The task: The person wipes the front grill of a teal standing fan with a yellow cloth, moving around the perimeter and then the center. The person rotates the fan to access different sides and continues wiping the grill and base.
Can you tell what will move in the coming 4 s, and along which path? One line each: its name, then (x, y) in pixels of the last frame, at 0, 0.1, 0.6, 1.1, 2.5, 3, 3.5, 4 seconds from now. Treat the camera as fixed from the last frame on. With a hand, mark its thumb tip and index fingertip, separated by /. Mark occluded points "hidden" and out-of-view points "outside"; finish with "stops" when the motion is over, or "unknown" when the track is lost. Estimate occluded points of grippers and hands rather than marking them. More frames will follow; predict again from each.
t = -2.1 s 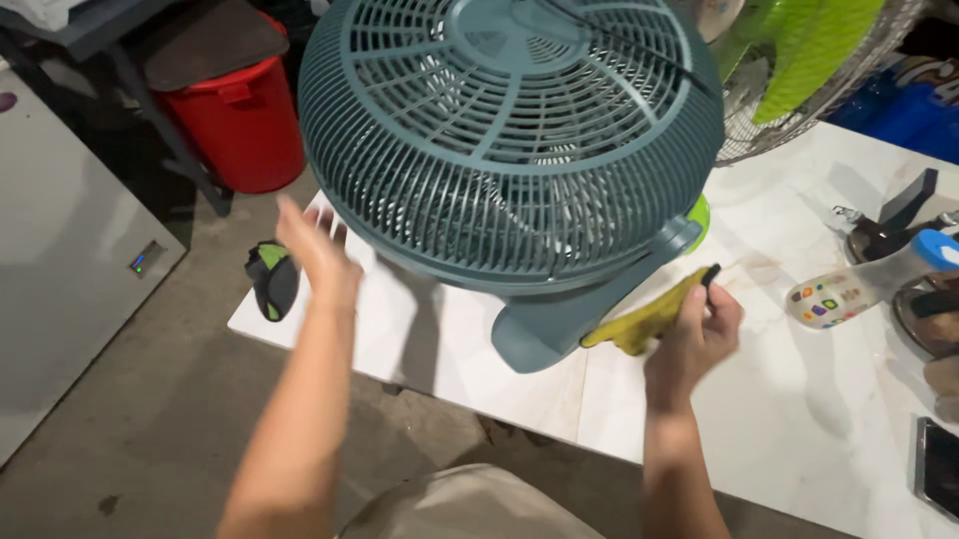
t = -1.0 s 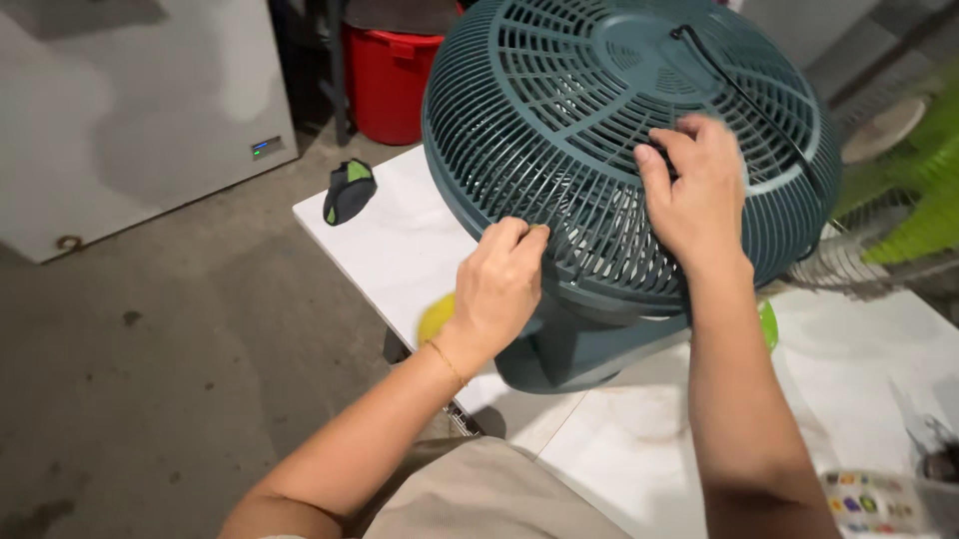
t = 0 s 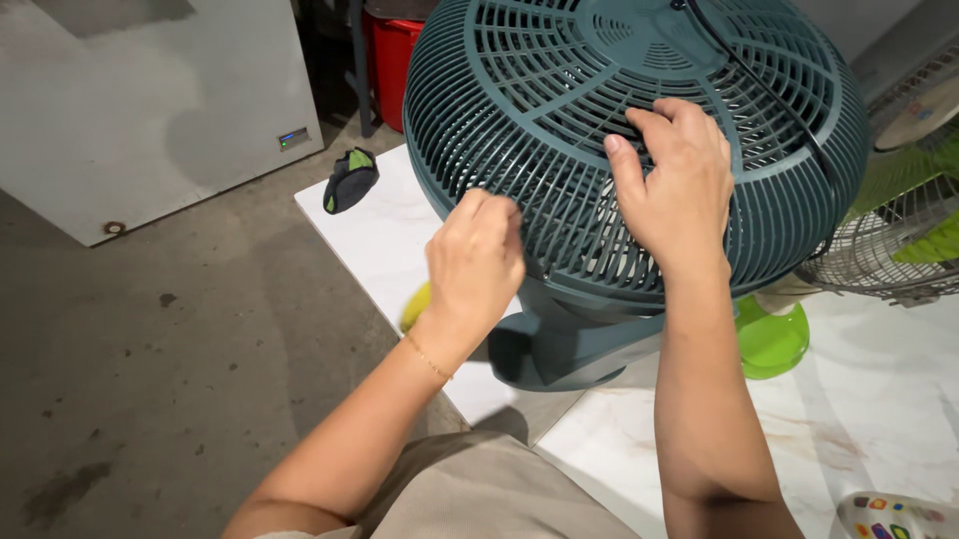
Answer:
yellow and dark gray cloth: (415, 307) (483, 335) (502, 309) (448, 252) (515, 232) (496, 332) (444, 272) (485, 329)
left hand: (513, 216)/(512, 215) (512, 205)/(518, 200) (510, 224)/(518, 207) (554, 139)/(563, 131) (529, 256)/(527, 225) (518, 232)/(517, 229) (527, 223)/(522, 221) (520, 217)/(542, 195)

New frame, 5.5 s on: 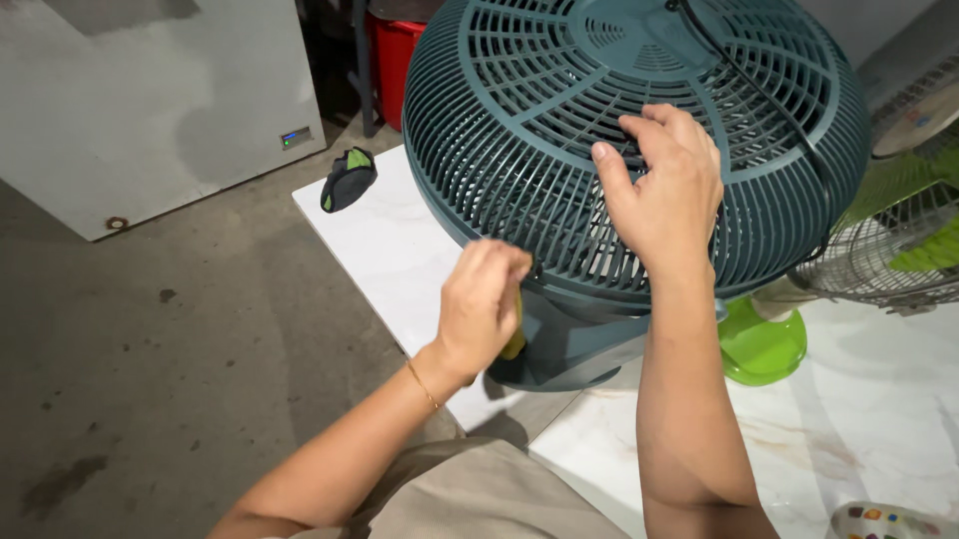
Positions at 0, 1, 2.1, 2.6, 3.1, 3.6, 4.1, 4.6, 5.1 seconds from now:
yellow and dark gray cloth: (514, 332) hidden (434, 330) (525, 337) (518, 340) (522, 335) (527, 329) (510, 323) (507, 353)
left hand: (514, 271)/(521, 260) (535, 193)/(540, 190) (511, 264)/(514, 254) (526, 265)/(524, 263) (529, 243)/(531, 238) (533, 240)/(550, 220) (532, 247)/(532, 241) (526, 226)/(551, 194) (524, 271)/(542, 240)

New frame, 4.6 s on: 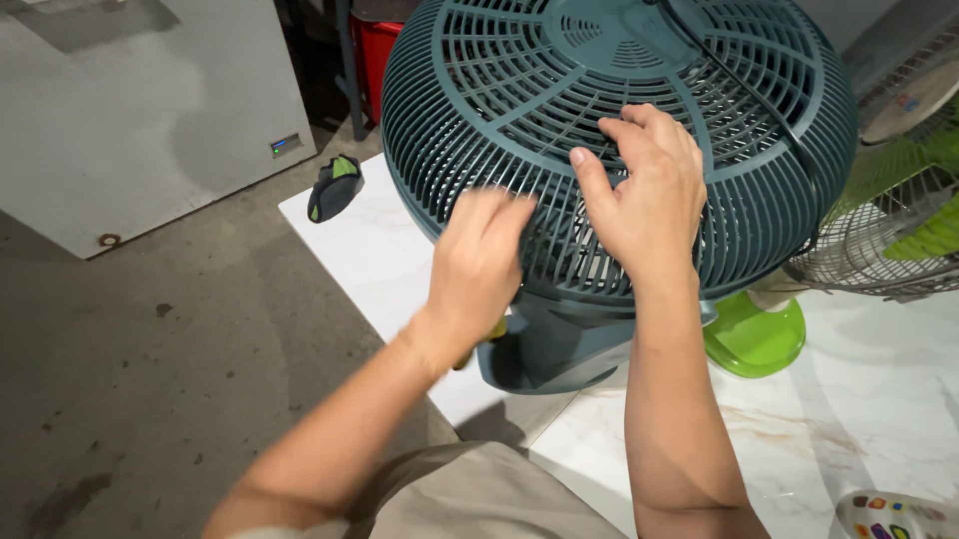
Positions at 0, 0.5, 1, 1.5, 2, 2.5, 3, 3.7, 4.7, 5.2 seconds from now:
yellow and dark gray cloth: (491, 332) (490, 362) (489, 391) (496, 330) (511, 303) (524, 278) (512, 363) (512, 322) (503, 337) (518, 379)
left hand: (506, 234)/(527, 201) (506, 279)/(521, 247) (521, 292)/(523, 280) (546, 193)/(548, 173) (523, 276)/(527, 260) (529, 291)/(532, 274) (526, 283)/(518, 268) (563, 180)/(560, 173) (537, 226)/(532, 231) (536, 299)/(544, 296)
right hand: (579, 157)/(607, 125) (581, 158)/(607, 126) (576, 158)/(605, 127) (575, 156)/(604, 125) (575, 156)/(602, 123) (580, 155)/(609, 124) (576, 154)/(602, 123) (575, 153)/(605, 120) (576, 154)/(604, 123) (550, 335)/(567, 300)

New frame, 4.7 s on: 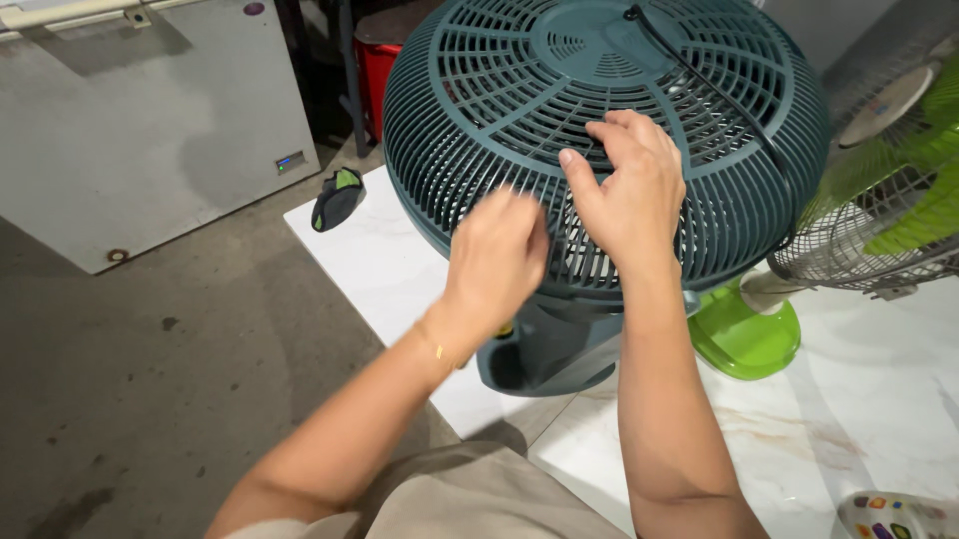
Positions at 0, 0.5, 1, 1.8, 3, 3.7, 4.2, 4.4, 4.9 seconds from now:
teal standing fan: (602, 165) (590, 163) (531, 152) (512, 129) (508, 125) (508, 124) (509, 134) (510, 135) (540, 153)
yellow and dark gray cloth: (503, 328) (518, 368) (495, 346) (469, 289) (463, 279) (456, 279) (466, 334) (463, 307) (466, 286)
left hand: (534, 225)/(529, 229) (534, 294)/(541, 292) (552, 137)/(555, 81) (556, 144)/(560, 86) (553, 145)/(556, 87) (552, 148)/(556, 89) (555, 149)/(558, 93) (555, 150)/(558, 94) (563, 155)/(562, 97)
right hand: (568, 160)/(594, 131) (547, 326)/(562, 293) (539, 294)/(551, 284) (549, 240)/(547, 223) (531, 253)/(536, 242) (539, 233)/(536, 215) (541, 283)/(543, 276) (554, 261)/(558, 258) (537, 240)/(545, 214)

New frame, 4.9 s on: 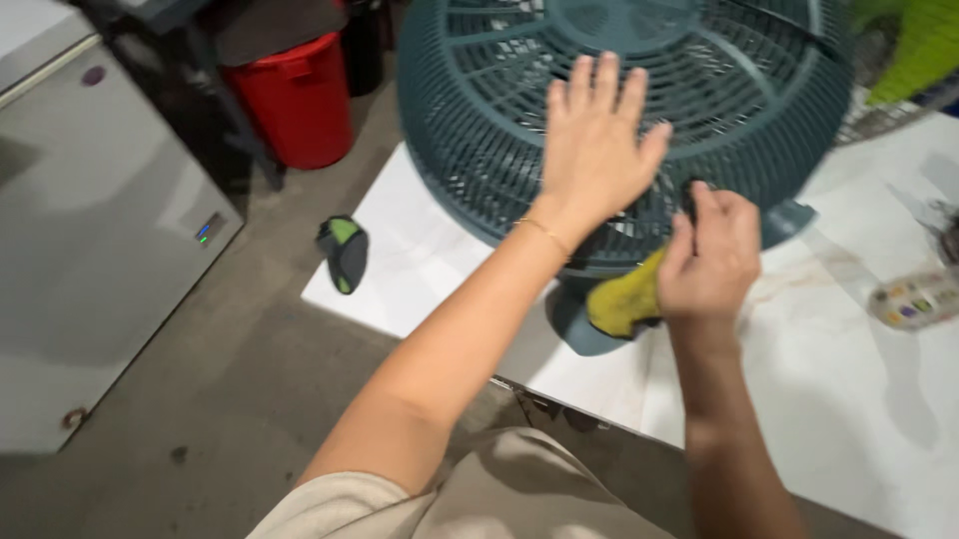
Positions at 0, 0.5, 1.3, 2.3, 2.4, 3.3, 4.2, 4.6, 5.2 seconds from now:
teal standing fan: (622, 132) (592, 121) (587, 127) (593, 124) (597, 122) (593, 123) (600, 115) (588, 86) (594, 86)
yellow and dark gray cloth: (629, 293) (646, 321) (645, 301) (666, 303) (647, 295) (663, 284) (654, 326) (670, 279) (744, 233)
left hand: (664, 129)/(635, 69) (658, 132)/(633, 72) (655, 133)/(627, 75) (666, 130)/(639, 72) (668, 127)/(641, 68) (695, 131)/(671, 71) (591, 230)/(577, 180) (591, 206)/(571, 152) (642, 240)/(636, 164)
right hand: (686, 224)/(695, 198) (688, 249)/(689, 240) (687, 257)/(689, 237) (685, 198)/(696, 181) (684, 241)/(699, 215) (705, 202)/(722, 192) (707, 279)/(714, 276) (739, 254)/(750, 240) (826, 107)/(834, 57)

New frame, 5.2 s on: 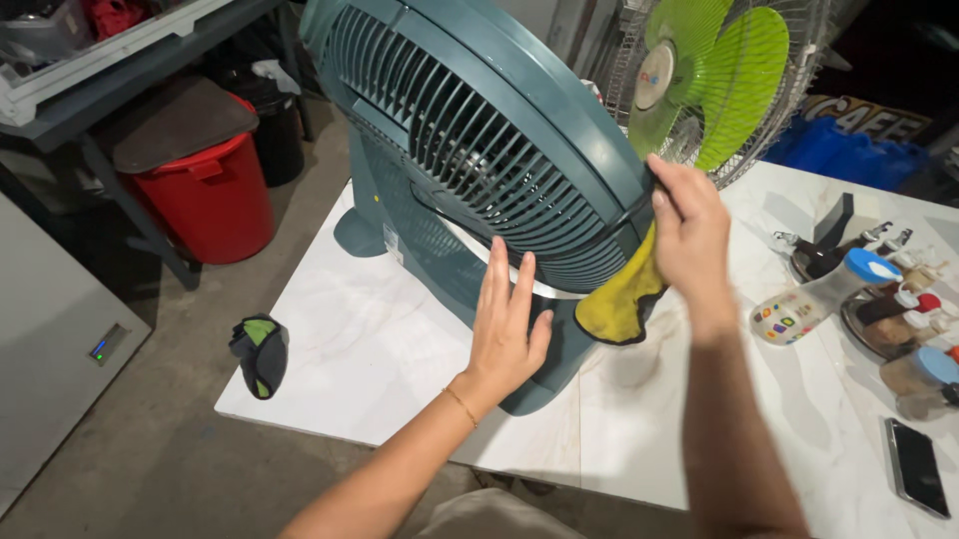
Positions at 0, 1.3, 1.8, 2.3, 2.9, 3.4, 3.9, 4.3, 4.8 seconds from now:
teal standing fan: (482, 187) (494, 211) (482, 205) (448, 195) (406, 205) (428, 203) (445, 186) (434, 168) (482, 156)
yellow and dark gray cloth: (623, 295) (662, 279) (652, 292) (587, 241) (465, 130) (485, 185) (446, 101) (470, 166) (650, 87)
left hand: (546, 311)/(528, 250) (442, 347)/(388, 331) outside/(318, 16) outside (289, 21)/(302, 9) (323, 21)/(339, 0) outside outside outside
right hand: (656, 193)/(651, 159) (670, 287)/(697, 265) (680, 274)/(702, 247) (583, 258)/(588, 229) (375, 144)/(369, 64) (394, 182)/(386, 110) (358, 101)/(354, 50) (445, 195)/(455, 150) (628, 107)/(642, 110)

